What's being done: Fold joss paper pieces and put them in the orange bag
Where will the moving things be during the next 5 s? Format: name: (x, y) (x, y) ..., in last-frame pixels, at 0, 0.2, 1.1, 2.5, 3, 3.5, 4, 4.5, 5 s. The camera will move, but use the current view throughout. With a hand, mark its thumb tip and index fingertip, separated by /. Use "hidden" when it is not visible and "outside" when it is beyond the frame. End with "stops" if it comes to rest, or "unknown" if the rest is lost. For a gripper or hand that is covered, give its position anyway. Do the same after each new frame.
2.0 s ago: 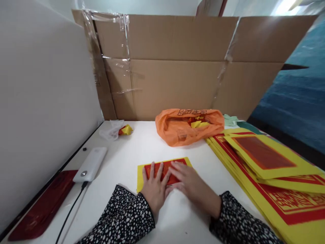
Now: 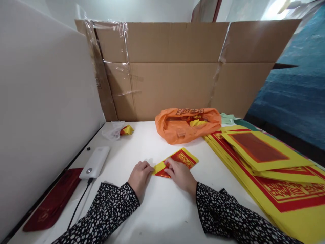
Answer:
folded red and yellow joss paper: (175, 163) (175, 162) (173, 164) (178, 162) (181, 174) (180, 169) (183, 166) stops
left hand: (152, 170)/(156, 172) (156, 181)/(163, 174) (174, 204)/(171, 175) (156, 171)/(167, 166) (164, 201)/(177, 190) (162, 177)/(168, 173) (159, 169)/(164, 170) (168, 185)/(174, 174) (170, 185)/(175, 174)
right hand: (166, 169)/(165, 166) (166, 169)/(164, 169) (173, 171)/(169, 167) (182, 178)/(182, 180) (185, 172)/(184, 171) (177, 186)/(172, 170) (177, 169)/(175, 164) (176, 169)/(172, 170) (176, 169)/(172, 171)

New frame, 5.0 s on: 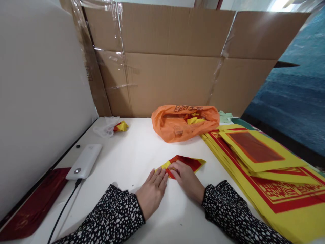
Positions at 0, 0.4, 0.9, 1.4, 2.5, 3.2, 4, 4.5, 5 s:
folded red and yellow joss paper: (179, 165) (179, 166) (180, 167) (174, 168) (170, 169) stops
left hand: (165, 186)/(171, 174) (179, 210)/(178, 179) (172, 173)/(177, 167) (165, 169)/(168, 170) (161, 173)/(164, 168) (160, 173)/(165, 170) (158, 176)/(161, 166) (155, 179)/(161, 161) (168, 164)/(170, 157)
right hand: (171, 169)/(167, 171) (179, 198)/(174, 181) (186, 160)/(184, 154) (188, 176)/(186, 180) (177, 173)/(170, 168) (175, 176)/(170, 168) (169, 205)/(166, 173) (169, 204)/(166, 172) (167, 205)/(163, 174)

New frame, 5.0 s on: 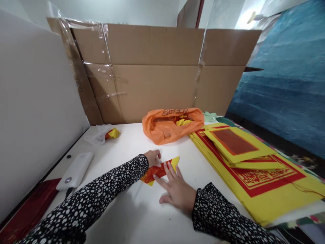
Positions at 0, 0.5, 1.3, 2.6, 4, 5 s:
folded red and yellow joss paper: (160, 171) (164, 163) (156, 168) (157, 168) (152, 158) (156, 168)
left hand: (159, 166)/(161, 159) (158, 160)/(161, 162) (155, 181)/(161, 173) (153, 170)/(153, 170) (147, 159)/(148, 152) (152, 166)/(153, 169)
right hand: (159, 204)/(154, 175) (173, 171)/(167, 167) (164, 176)/(161, 175) (171, 191)/(161, 181) (153, 156)/(152, 156) (159, 170)/(157, 169)

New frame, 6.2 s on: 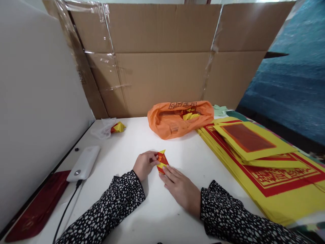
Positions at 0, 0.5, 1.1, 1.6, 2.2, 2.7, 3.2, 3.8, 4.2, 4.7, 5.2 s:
folded red and yellow joss paper: (161, 161) (162, 162) (156, 155) (156, 150) (160, 151) (160, 150) (160, 151) (159, 150) (157, 151) (164, 131) (178, 111)
left hand: (159, 161)/(157, 164) (159, 161)/(161, 151) (151, 146)/(150, 150) (150, 145)/(148, 150) (155, 151)/(159, 147) (151, 145)/(151, 139) (150, 146)/(155, 145) (161, 152)/(158, 144) (161, 153)/(157, 144) (158, 149)/(150, 138) (157, 151)/(158, 151)
right hand: (166, 184)/(159, 174) (168, 179)/(164, 165) (156, 164)/(159, 159) (164, 151)/(168, 157) (166, 149)/(165, 143) (163, 159)/(162, 151) (167, 151)/(171, 158) (161, 155)/(167, 147) (162, 154)/(162, 150) (166, 134)/(165, 132) (172, 103)/(174, 101)

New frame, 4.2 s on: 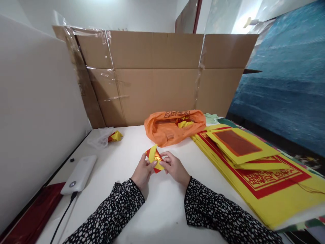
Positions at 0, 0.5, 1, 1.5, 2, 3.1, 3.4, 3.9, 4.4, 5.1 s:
folded red and yellow joss paper: (155, 159) (161, 139) (174, 120) (177, 119) hidden hidden hidden hidden hidden hidden
yellow joss paper sheets with foil square: (236, 142) (236, 142) (236, 142) (236, 142) (231, 136) (233, 114) (177, 160) (175, 162) (173, 165) (149, 167)
left hand: (159, 161)/(154, 151) (156, 156)/(148, 146) (155, 159)/(156, 158) (156, 158)/(156, 160) (155, 154)/(156, 159) (166, 152)/(172, 153) (157, 160)/(173, 157) (154, 160)/(170, 157) (171, 175)/(166, 161) (134, 166)/(127, 151)
right hand: (160, 161)/(160, 158) (163, 142)/(162, 140) (168, 112)/(169, 111) (172, 118)/(174, 115) (215, 146)/(218, 133) (260, 137)/(245, 124) (177, 185)/(170, 171) (168, 190)/(170, 172) (193, 162)/(183, 149) (186, 137)/(178, 130)

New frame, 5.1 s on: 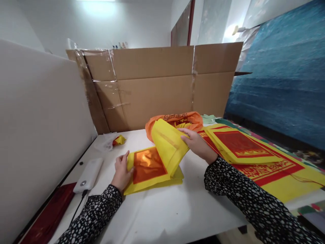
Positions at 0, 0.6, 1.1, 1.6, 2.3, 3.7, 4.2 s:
yellow joss paper sheets with foil square: (151, 165) (152, 164) (151, 165) (149, 164) (150, 163) (157, 168) (157, 166)
left hand: (137, 164)/(131, 152) (140, 165)/(141, 160) (140, 167)/(133, 156) (140, 168)/(133, 156) (138, 169)/(135, 158) (144, 178)/(143, 163) (153, 192)/(156, 185)
right hand: (181, 136)/(175, 130) (169, 154)/(169, 150) (164, 146)/(163, 144) (160, 157)/(158, 159) (182, 146)/(182, 148) (184, 171)/(173, 170) (181, 187)/(175, 177)

